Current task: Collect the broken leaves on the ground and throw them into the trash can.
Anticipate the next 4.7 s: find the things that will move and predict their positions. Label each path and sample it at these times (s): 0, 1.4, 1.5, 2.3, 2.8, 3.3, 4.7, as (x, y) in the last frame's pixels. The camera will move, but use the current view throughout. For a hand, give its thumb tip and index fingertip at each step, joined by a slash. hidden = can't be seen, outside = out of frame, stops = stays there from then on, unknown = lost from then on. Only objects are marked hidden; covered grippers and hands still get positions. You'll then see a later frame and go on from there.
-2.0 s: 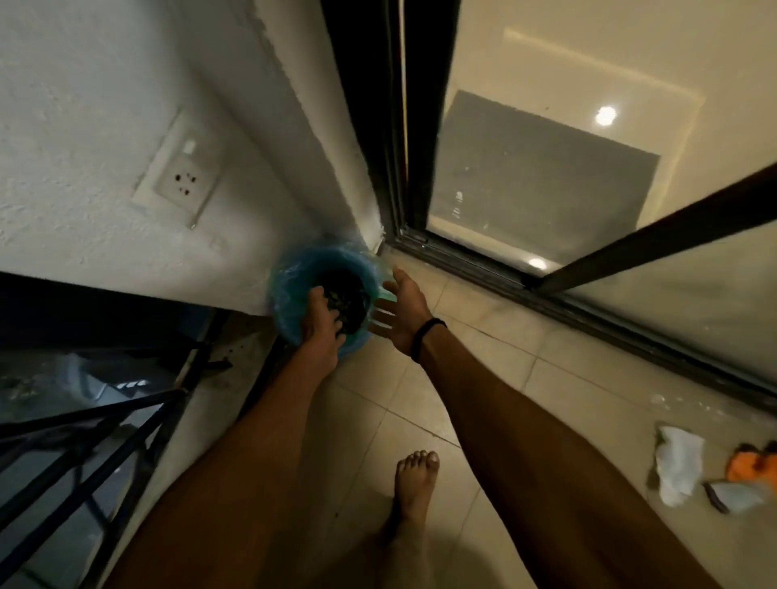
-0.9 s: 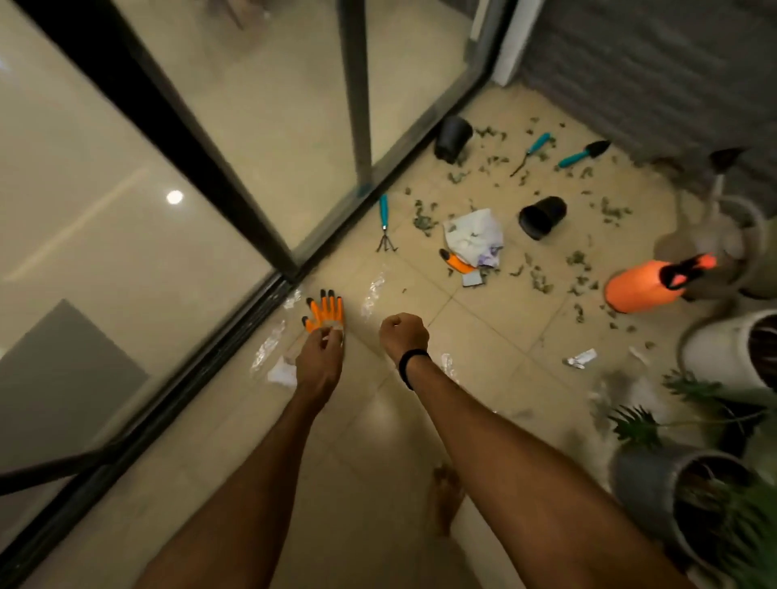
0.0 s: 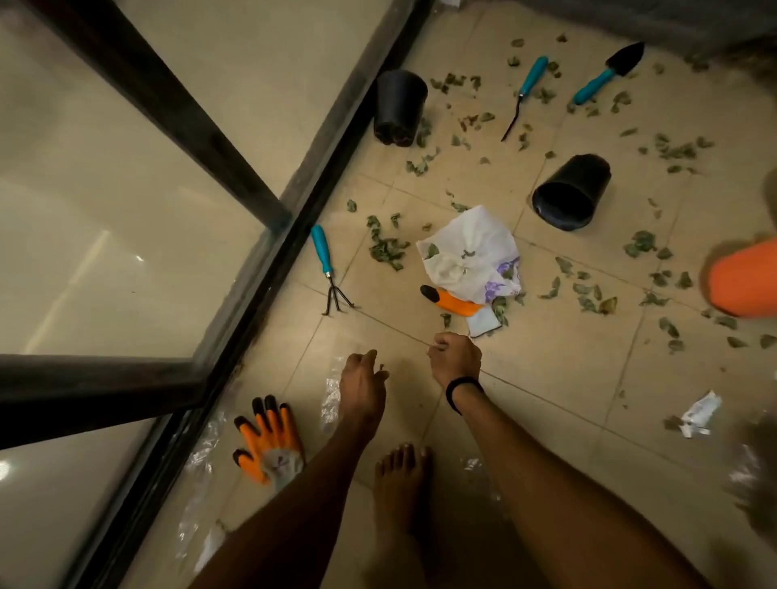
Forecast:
bunch of broken green leaves: (500, 310) (502, 309) (506, 309) (516, 301) (484, 276) (484, 280) (515, 306)
left hand: (383, 374)/(374, 352) (440, 299)/(444, 298) (460, 292)/(454, 290) (437, 270)/(440, 259) (439, 245)/(434, 234) (461, 237)/(453, 233) (465, 274)/(465, 287)
right hand: (433, 346)/(439, 337) (501, 310)/(507, 310) (490, 303)/(506, 307) (521, 302)/(526, 291) (486, 275)/(481, 270) (483, 281)/(480, 287) (513, 311)/(517, 303)

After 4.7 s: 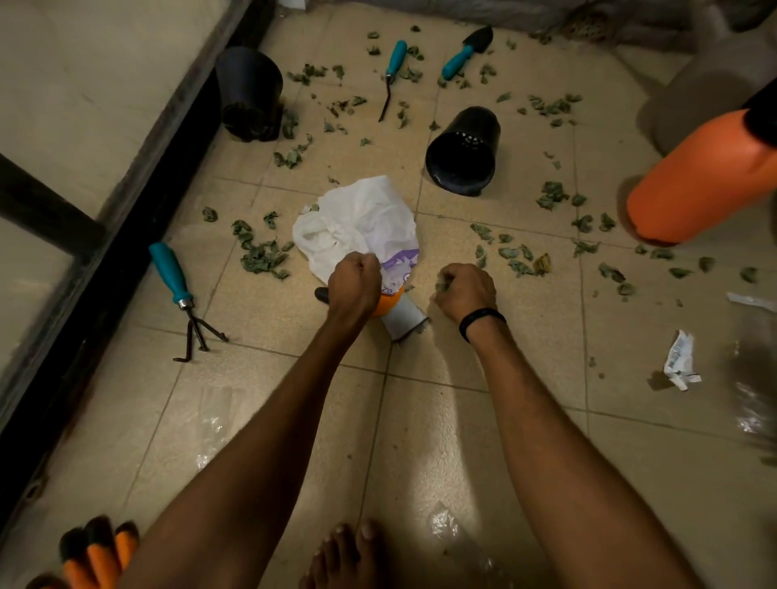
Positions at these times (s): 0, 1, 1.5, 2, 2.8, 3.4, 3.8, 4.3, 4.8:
orange and grey gardening glove: (391, 306) (375, 305) (356, 293) stops
bunch of broken green leaves: (441, 285) (453, 285) (453, 285) (443, 294) (490, 289) (473, 274) (494, 297) (489, 297) (503, 303)
left hand: (366, 255)/(372, 275) (405, 324)/(388, 345) (361, 302)/(353, 336) (351, 325)/(346, 337) (467, 291)/(443, 268) (438, 274)/(433, 296) (440, 278)/(429, 290) (481, 263)/(448, 239) (466, 249)/(453, 255)
right hand: (441, 296)/(443, 286) (424, 324)/(435, 324) (469, 306)/(454, 297) (425, 319)/(445, 291) (490, 297)/(495, 277) (485, 280)/(474, 278) (498, 302)/(491, 288) (500, 303)/(493, 303) (495, 310)/(515, 292)

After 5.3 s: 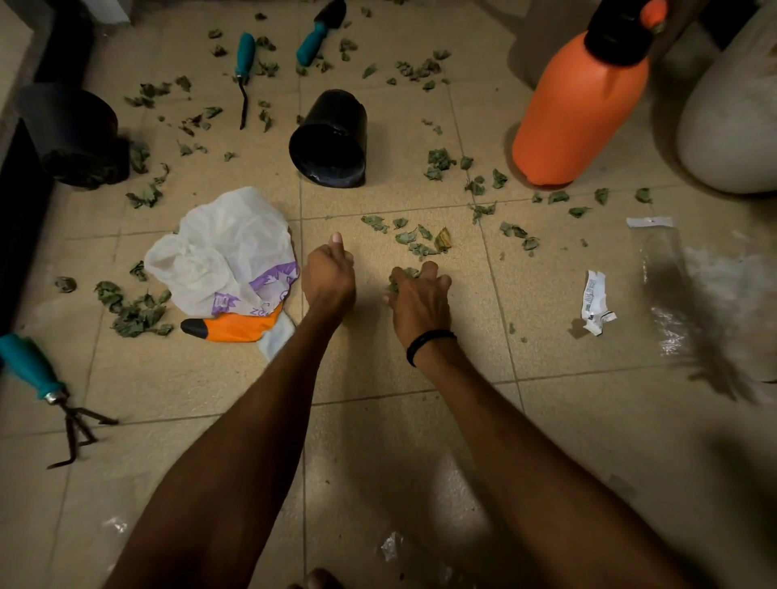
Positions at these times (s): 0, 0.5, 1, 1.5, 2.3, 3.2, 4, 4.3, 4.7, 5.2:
bunch of broken green leaves: (402, 279) (416, 285) (441, 237) (434, 234) (422, 229) (449, 272) hidden hidden hidden hidden
handful of dry leaf scraps: hidden hidden hidden hidden hidden (340, 269) (373, 282) hidden hidden hidden
left hand: (335, 232)/(351, 259) (419, 230)/(369, 205) (392, 246)/(385, 243) (390, 244)/(370, 252) (383, 229)/(368, 204) (331, 248)/(338, 257) (375, 282)/(368, 281) (395, 283)/(389, 285) (447, 294)/(448, 298) (517, 339)/(517, 328)
right hand: (399, 296)/(400, 279) (431, 287)/(425, 301) (451, 255)/(446, 236) (452, 243)/(449, 243) (434, 228)/(425, 224) (443, 265)/(440, 256) (449, 282)/(440, 297) (448, 311)/(441, 319) (534, 332)/(520, 339) (533, 344)/(534, 335)

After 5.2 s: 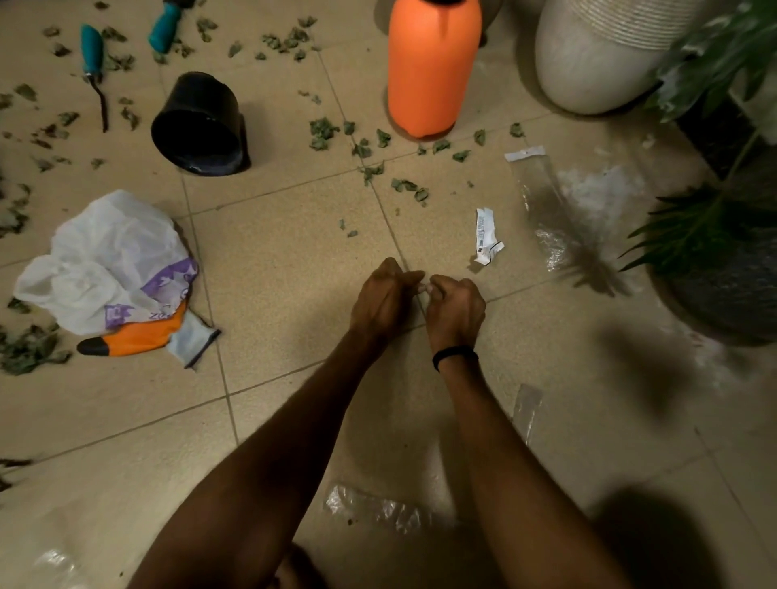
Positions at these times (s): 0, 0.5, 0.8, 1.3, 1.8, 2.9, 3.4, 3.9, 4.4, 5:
handful of dry leaf scraps: hidden hidden hidden hidden hidden hidden (364, 171) (366, 175) (358, 162) (361, 199)
left hand: (420, 285)/(421, 275) (374, 249)/(377, 254) (336, 238)/(335, 231) (351, 231)/(347, 234) (324, 216)/(322, 215) (386, 179)/(386, 165) (357, 183)/(357, 168) (373, 179)/(358, 165) (358, 171)/(361, 169) (374, 195)/(377, 200)
right hand: (436, 287)/(437, 278) (441, 263)/(433, 271) (416, 261)/(405, 255) (417, 233)/(410, 255) (413, 187)/(431, 193) (407, 191)/(410, 180) (424, 199)/(419, 211) (404, 206)/(401, 207) (440, 200)/(429, 191) (436, 238)/(432, 246)

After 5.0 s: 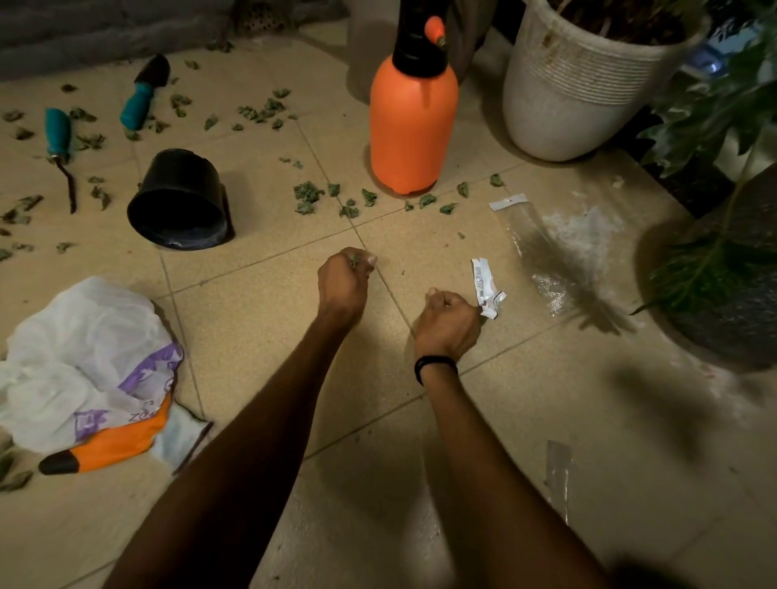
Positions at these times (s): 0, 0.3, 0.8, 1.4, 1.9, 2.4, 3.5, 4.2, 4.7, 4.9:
handful of dry leaf scraps: (356, 261) (377, 273) (403, 271) (309, 276) hidden hidden hidden hidden hidden hidden
left hand: (369, 256)/(372, 260) (390, 271)/(385, 277) (387, 278)/(401, 272) (297, 300)/(306, 284) unknown
right hand: (438, 294)/(434, 302) (445, 302)/(442, 305) (436, 304)/(433, 297) (369, 306)/(361, 303) unknown

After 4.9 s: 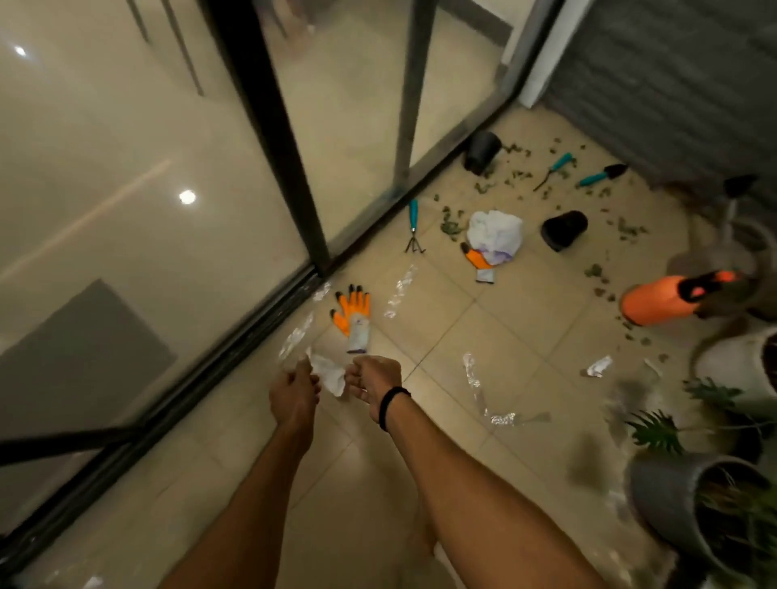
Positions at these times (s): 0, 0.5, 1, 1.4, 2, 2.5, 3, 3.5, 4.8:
small bunch of green leaf pieces: (646, 342) (646, 342) (646, 342) (646, 342) (646, 342) (646, 342) (631, 340) (621, 334) hidden
left hand: (302, 356)/(315, 372) (444, 259)/(435, 280) (554, 232)/(544, 226) (641, 257)/(637, 251) (625, 330)/(639, 324) (622, 324)/(629, 322) (617, 323)/(622, 316) (613, 323)/(623, 323) (614, 275)/(605, 286)
right hand: (355, 364)/(347, 366) (487, 282)/(480, 284) (588, 253)/(579, 254) (659, 284)/(652, 283) (665, 343)/(664, 347) (659, 348)/(657, 346) (640, 344)/(639, 336) (625, 336)/(621, 333) (622, 320)/(626, 319)

